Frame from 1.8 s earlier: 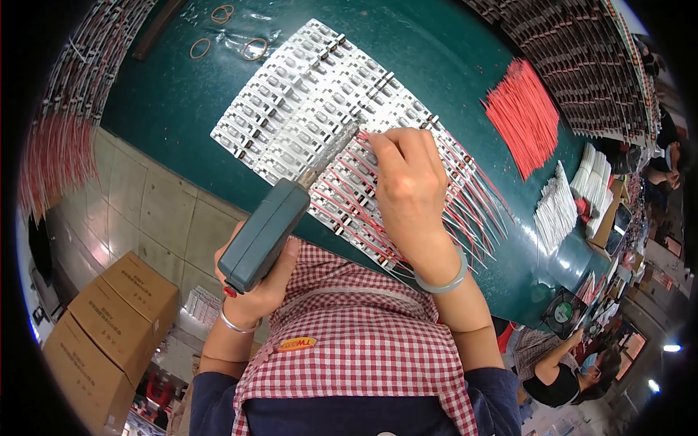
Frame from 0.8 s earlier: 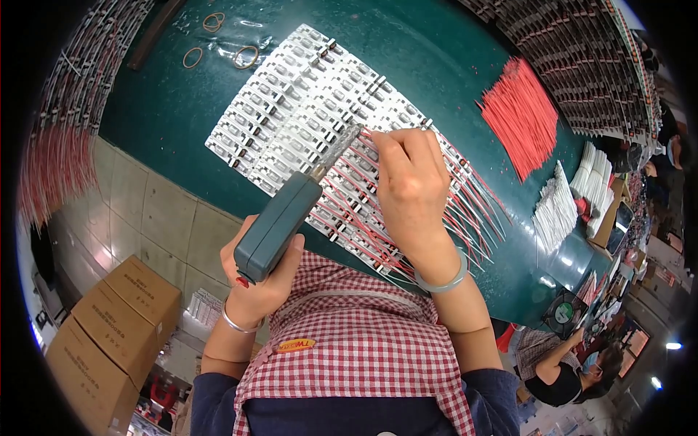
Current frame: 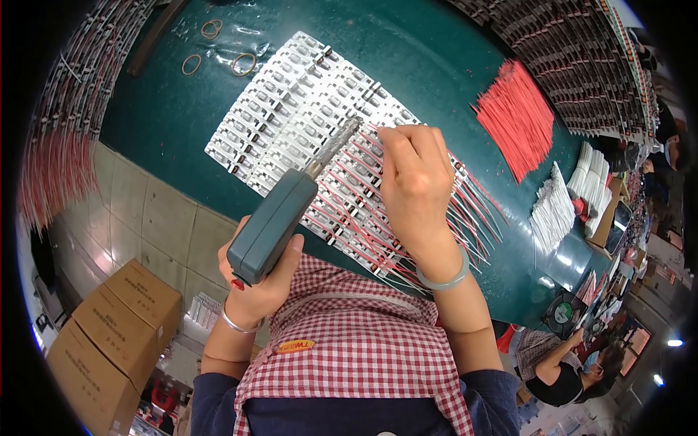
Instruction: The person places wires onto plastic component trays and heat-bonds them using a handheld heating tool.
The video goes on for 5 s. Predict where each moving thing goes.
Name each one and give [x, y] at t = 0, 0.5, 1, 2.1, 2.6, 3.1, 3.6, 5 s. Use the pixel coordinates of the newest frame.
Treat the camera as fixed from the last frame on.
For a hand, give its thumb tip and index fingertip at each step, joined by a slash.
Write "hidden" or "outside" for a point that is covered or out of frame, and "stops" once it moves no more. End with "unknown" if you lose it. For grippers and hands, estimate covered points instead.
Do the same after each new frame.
dark green soldering gun: [278, 218] [289, 210] [274, 213] [293, 196] [277, 200] [269, 196] [269, 192] [290, 183]
left hand: [295, 241]/[287, 223] [303, 233]/[297, 218] [295, 233]/[287, 217] [305, 221]/[297, 204] [303, 226]/[291, 210] [299, 222]/[283, 201] [298, 222]/[281, 200] [309, 212]/[299, 198]
right hand: [390, 146]/[385, 134] [387, 143]/[382, 133] [388, 142]/[381, 134] [393, 137]/[392, 126] [398, 137]/[396, 129] [492, 126]/[496, 123] [501, 127]/[504, 125] unknown

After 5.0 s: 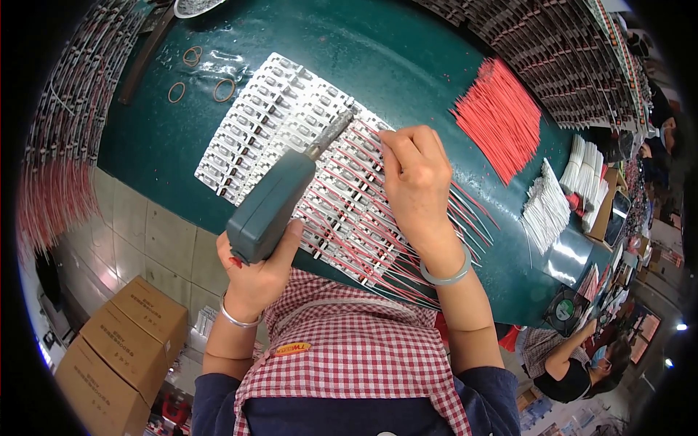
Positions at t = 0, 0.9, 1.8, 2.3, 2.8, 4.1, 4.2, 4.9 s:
dark green soldering gun: [277, 198] [282, 191] [279, 192] [284, 197] [287, 200] [126, 165] [130, 168] [138, 191]
small bunch of white wires: hidden hidden hidden hidden hidden [532, 210] [532, 210] [533, 187]
left hand: [296, 225]/[287, 212] [300, 218]/[289, 204] [301, 218]/[291, 205] [301, 223]/[291, 211] [299, 226]/[288, 208] [159, 178]/[153, 160] [167, 182]/[160, 163] [174, 204]/[167, 187]

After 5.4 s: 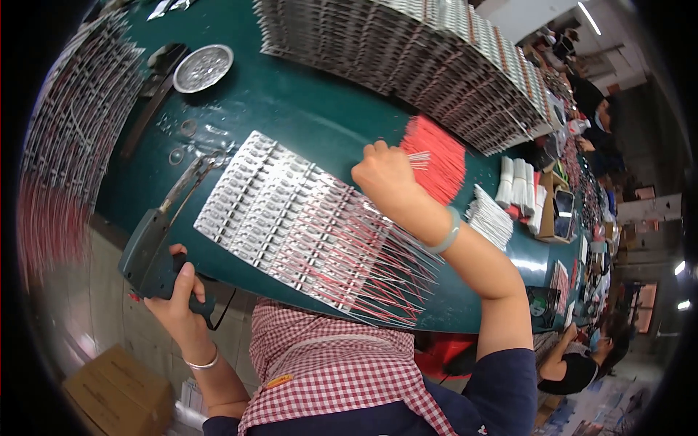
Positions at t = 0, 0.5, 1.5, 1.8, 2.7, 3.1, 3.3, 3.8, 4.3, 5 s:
dark green soldering gun: [147, 245] [203, 240] [269, 240] [267, 239] [258, 253] [262, 252] [264, 251] [250, 259] [255, 263] [253, 266]
small bunch of white wires: [406, 161] [331, 182] [326, 188] [324, 189] [321, 194] [319, 195] [320, 194] [321, 196] [315, 200] [314, 200]
left hand: [187, 265]/[170, 244] [234, 263]/[214, 235] [281, 258]/[271, 246] [279, 259]/[270, 247] [273, 270]/[263, 257] [274, 269]/[267, 254] [275, 268]/[268, 254] [268, 274]/[260, 261] [269, 279]/[260, 265] [268, 280]/[260, 266]
right hand: [372, 179]/[372, 176] [341, 189]/[335, 180] unknown

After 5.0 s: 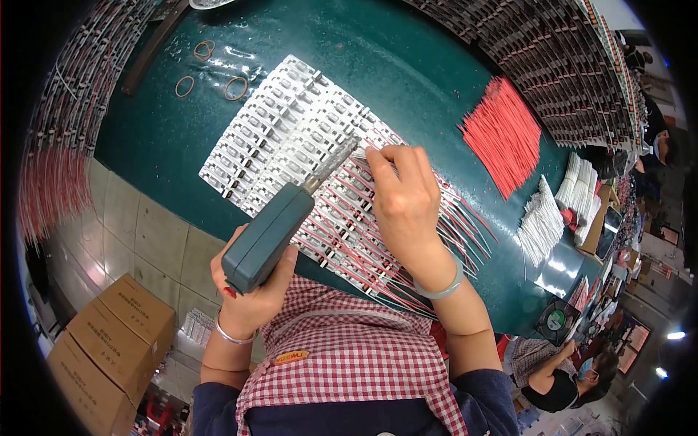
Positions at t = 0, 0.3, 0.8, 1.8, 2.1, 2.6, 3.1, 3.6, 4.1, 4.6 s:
dark green soldering gun: [273, 230] [265, 235] [270, 237] [261, 241] [259, 243] [266, 245] [265, 245] [250, 254] [264, 253] [248, 258]
small bunch of white wires: [363, 154] [364, 152] [358, 162] [358, 161] [360, 162] [350, 171] [349, 170] [352, 172] [344, 180] [344, 178]
left hand: [290, 249]/[281, 231] [285, 256]/[275, 237] [283, 259]/[275, 242] [279, 259]/[270, 243] [278, 262]/[268, 246] [281, 267]/[270, 249] [279, 266]/[270, 250] [270, 272]/[260, 256] [276, 271]/[268, 258] [270, 275]/[261, 260]
right hand: [383, 174]/[373, 151] [383, 171]/[374, 151] [378, 186]/[370, 160] [377, 183]/[370, 160] [376, 186]/[370, 163] [369, 194]/[361, 168] [368, 193]/[360, 169] [369, 191]/[360, 173] [363, 201]/[355, 177] [362, 200]/[355, 178]

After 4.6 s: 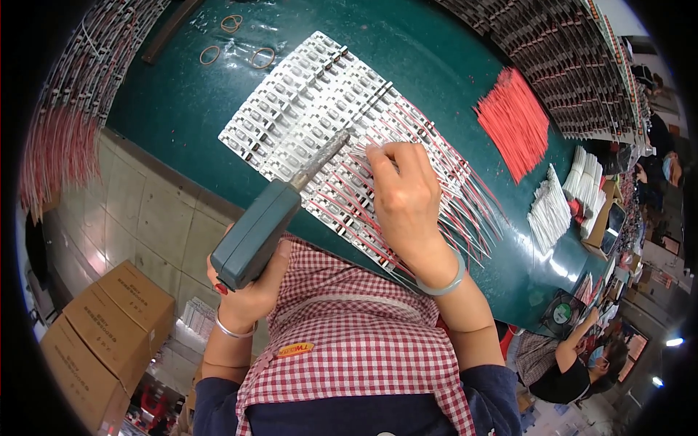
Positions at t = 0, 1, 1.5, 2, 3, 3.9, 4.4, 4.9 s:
dark green soldering gun: [261, 227] [275, 230] [254, 241] [267, 241] [246, 254] [254, 253] [253, 259] [262, 258]
small bunch of white wires: [364, 150] [357, 158] [358, 159] [351, 166] [349, 170] [343, 173] [339, 180] [338, 181]
left hand: [283, 246]/[274, 229] [287, 251]/[281, 234] [278, 257]/[268, 241] [283, 259]/[272, 245] [274, 267]/[259, 251] [274, 268]/[263, 254] [273, 274]/[262, 258] [276, 273]/[266, 263]
right hand: [381, 174]/[375, 149] [373, 178]/[367, 158] [373, 177]/[368, 157] [368, 186]/[362, 163] [364, 192]/[359, 170] [359, 196]/[355, 173] [357, 196]/[348, 180] [356, 196]/[347, 181]

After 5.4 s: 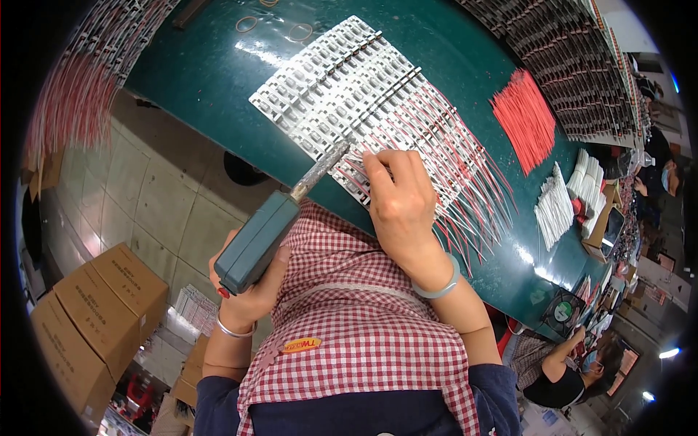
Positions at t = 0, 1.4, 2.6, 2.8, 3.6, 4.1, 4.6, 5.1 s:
dark green soldering gun: [262, 235] [261, 236] [271, 238] [271, 237] [258, 247] [266, 244] [249, 247] [223, 232]
small bunch of white wires: [360, 157] [357, 161] [350, 164] [350, 166] [349, 170] [346, 168] [346, 170] hidden
left hand: [283, 251]/[272, 234] [283, 253]/[272, 238] [284, 255]/[276, 245] [285, 254]/[276, 244] [278, 261]/[268, 245] [280, 260]/[271, 249] [273, 264]/[264, 250] [257, 246]/[240, 225]
right hand: [373, 176]/[371, 156] [369, 180]/[368, 159] [368, 184]/[361, 164] [368, 184]/[361, 164] [366, 182]/[359, 168] [360, 186]/[356, 170] [357, 186]/[353, 171] [370, 183]/[372, 172]

